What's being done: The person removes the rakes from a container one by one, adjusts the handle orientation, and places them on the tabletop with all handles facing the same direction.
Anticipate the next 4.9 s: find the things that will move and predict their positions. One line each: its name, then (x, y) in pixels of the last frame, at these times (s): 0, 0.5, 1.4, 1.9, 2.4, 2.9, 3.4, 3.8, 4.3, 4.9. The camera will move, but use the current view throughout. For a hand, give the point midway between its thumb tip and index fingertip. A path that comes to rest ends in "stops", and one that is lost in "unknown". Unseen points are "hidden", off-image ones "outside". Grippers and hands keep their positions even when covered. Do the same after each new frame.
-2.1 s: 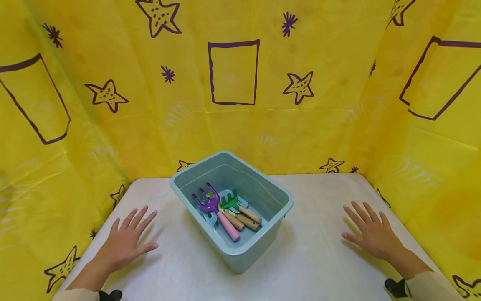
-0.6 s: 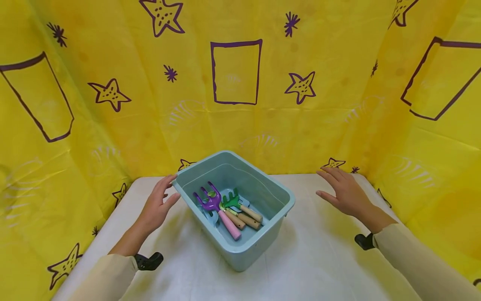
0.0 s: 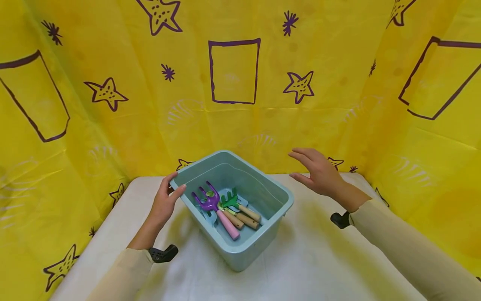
purple rake with pink handle: (218, 212) (218, 212) (218, 212) (218, 212) (218, 212) (218, 212) (218, 215) (219, 217) (221, 207) (226, 195)
right hand: (289, 166) (254, 148) (224, 152) (208, 164) (205, 184) (205, 203) (207, 214) (208, 219) (214, 213) (221, 196)

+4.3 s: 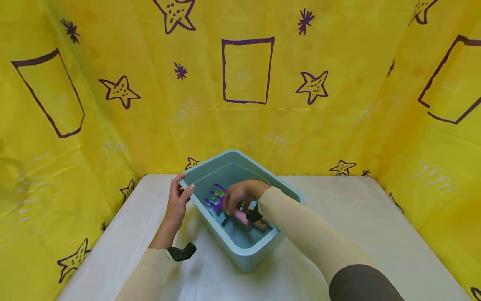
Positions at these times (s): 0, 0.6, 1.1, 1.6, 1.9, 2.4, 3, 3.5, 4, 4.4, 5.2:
purple rake with pink handle: (231, 207) (235, 195) (243, 179) (267, 163) (287, 167) (308, 182) (315, 204) (313, 208) (313, 209) (312, 205) (308, 196)
right hand: (223, 213) (231, 196) (240, 184) (264, 167) (283, 170) (307, 185) (313, 208) (313, 213) (315, 226) (315, 222) (309, 211)

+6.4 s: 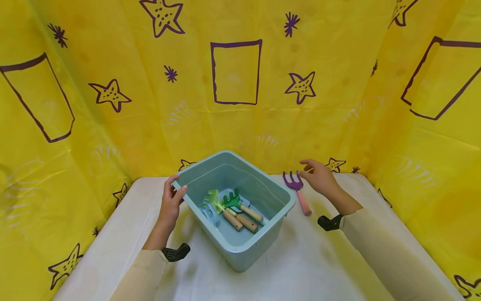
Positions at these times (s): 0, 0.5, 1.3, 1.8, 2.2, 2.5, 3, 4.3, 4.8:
light green rake with wooden handle: (223, 211) (223, 211) (223, 211) (223, 211) (223, 211) (223, 211) (223, 211) (224, 197) (228, 184)
right hand: (298, 168) (268, 140) (223, 154) (215, 164) (212, 179) (211, 196) (209, 208) (220, 199) (223, 185)

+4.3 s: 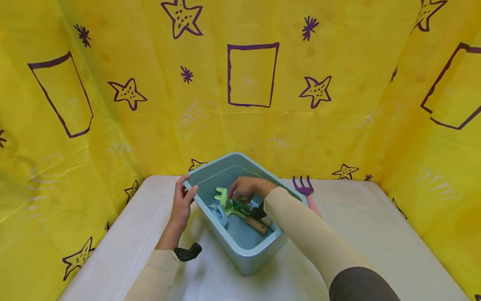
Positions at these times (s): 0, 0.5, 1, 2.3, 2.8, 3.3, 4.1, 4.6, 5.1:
light green rake with wooden handle: (234, 198) (240, 185) (247, 172) (309, 173) (325, 193) (335, 204) (332, 199) (329, 196) (327, 194)
right hand: (230, 200) (234, 187) (246, 172) (308, 173) (323, 192) (333, 205) (331, 201) (329, 198) (334, 192)

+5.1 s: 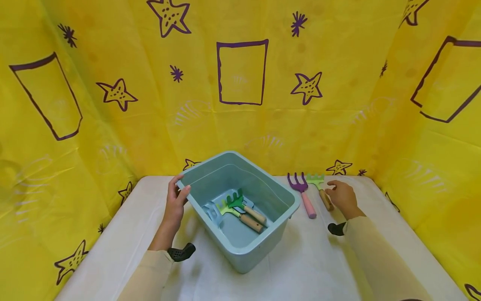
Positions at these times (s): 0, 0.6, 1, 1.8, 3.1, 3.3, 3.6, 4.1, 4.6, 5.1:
right hand: (327, 188) (322, 167) (307, 149) (253, 142) (226, 184) (227, 190) (229, 196) (232, 206) (234, 212) (233, 208)

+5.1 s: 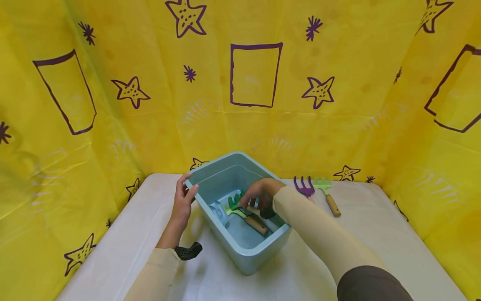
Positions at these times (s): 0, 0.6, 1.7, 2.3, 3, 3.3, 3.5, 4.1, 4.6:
dark green rake with wooden handle: (249, 208) (248, 203) (260, 163) (291, 159) (323, 177) (338, 184) (345, 188) (350, 201) (351, 208)
right hand: (240, 209) (239, 205) (256, 164) (289, 161) (320, 178) (335, 185) (342, 188) (351, 202) (353, 211)

